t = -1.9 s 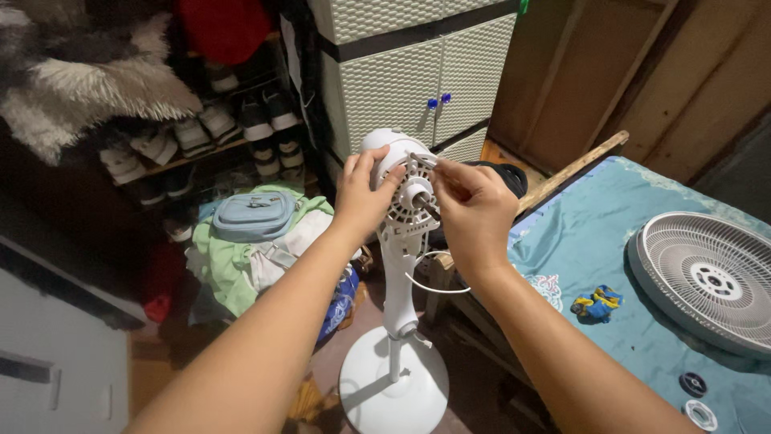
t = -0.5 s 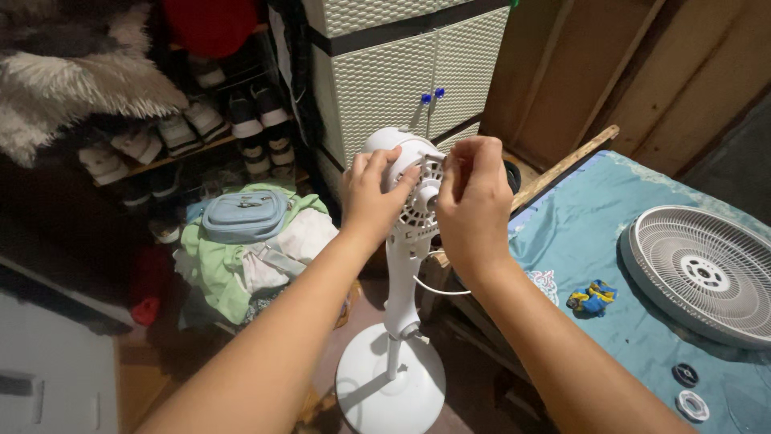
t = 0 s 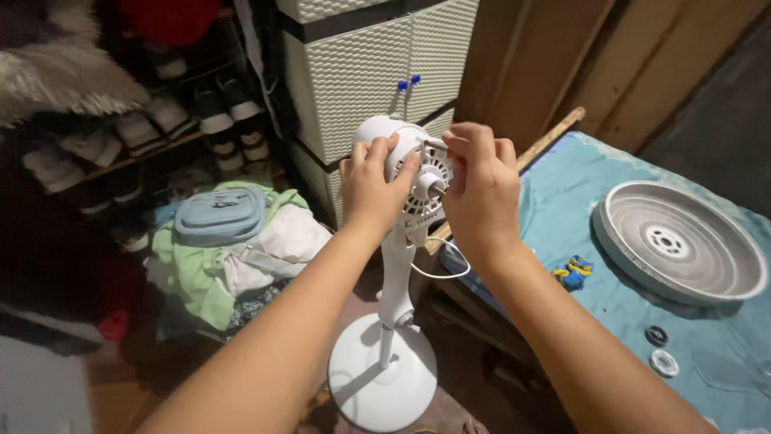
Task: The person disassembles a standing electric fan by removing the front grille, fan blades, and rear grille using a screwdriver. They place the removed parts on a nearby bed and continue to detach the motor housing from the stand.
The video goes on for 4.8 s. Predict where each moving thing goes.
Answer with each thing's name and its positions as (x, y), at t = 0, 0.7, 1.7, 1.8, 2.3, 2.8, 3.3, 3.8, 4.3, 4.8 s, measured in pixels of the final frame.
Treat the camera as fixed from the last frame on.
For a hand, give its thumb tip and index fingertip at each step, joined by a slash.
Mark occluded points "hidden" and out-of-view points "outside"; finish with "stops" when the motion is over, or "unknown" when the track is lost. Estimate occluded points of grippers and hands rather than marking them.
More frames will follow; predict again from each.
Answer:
small screwdriver: (443, 146) (440, 155) (448, 158) (441, 154) (443, 165) (426, 158) (448, 158) (448, 169) (451, 169) (444, 159)
right hand: (460, 158)/(456, 133) (451, 147)/(456, 163) (450, 154)/(459, 175) (447, 153)/(449, 156) (453, 148)/(457, 173) (428, 166)/(425, 154) (436, 160)/(445, 137) (453, 152)/(447, 167) (429, 172)/(439, 141) (438, 161)/(449, 139)

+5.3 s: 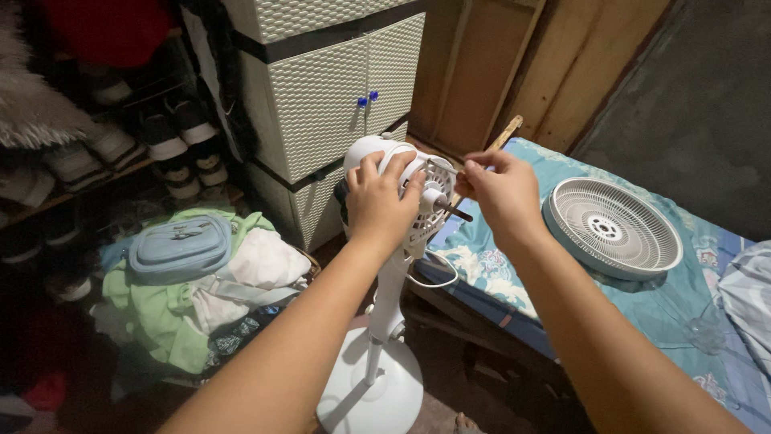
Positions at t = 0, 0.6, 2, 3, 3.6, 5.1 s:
left hand: (421, 175)/(410, 155) (420, 175)/(409, 155) (425, 169)/(421, 158) stops
right hand: (467, 160)/(463, 158) (452, 176)/(458, 172) (457, 185)/(454, 174) (456, 196)/(455, 179) (459, 170)/(455, 171) (472, 175)/(462, 158)

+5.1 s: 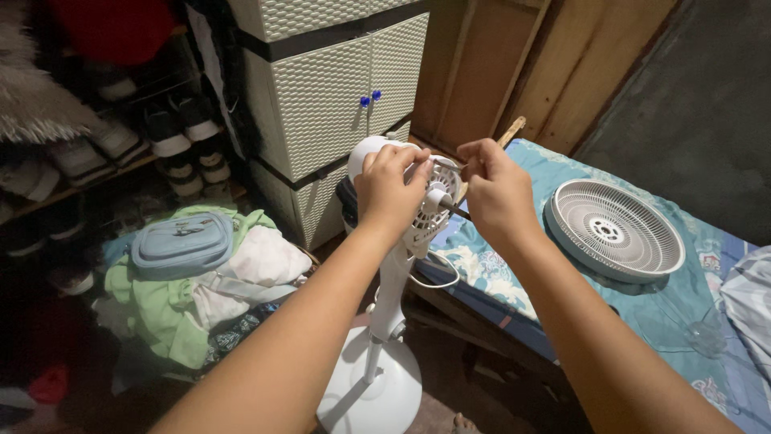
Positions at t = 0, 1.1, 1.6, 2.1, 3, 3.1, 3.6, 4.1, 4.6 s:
right hand: (473, 173)/(463, 156) (456, 191)/(450, 169) (459, 182)/(464, 161) (453, 177)/(453, 161) (455, 163)/(451, 158) (457, 164)/(458, 155) (460, 178)/(453, 165) (453, 180)/(451, 158) (456, 175)/(453, 164)

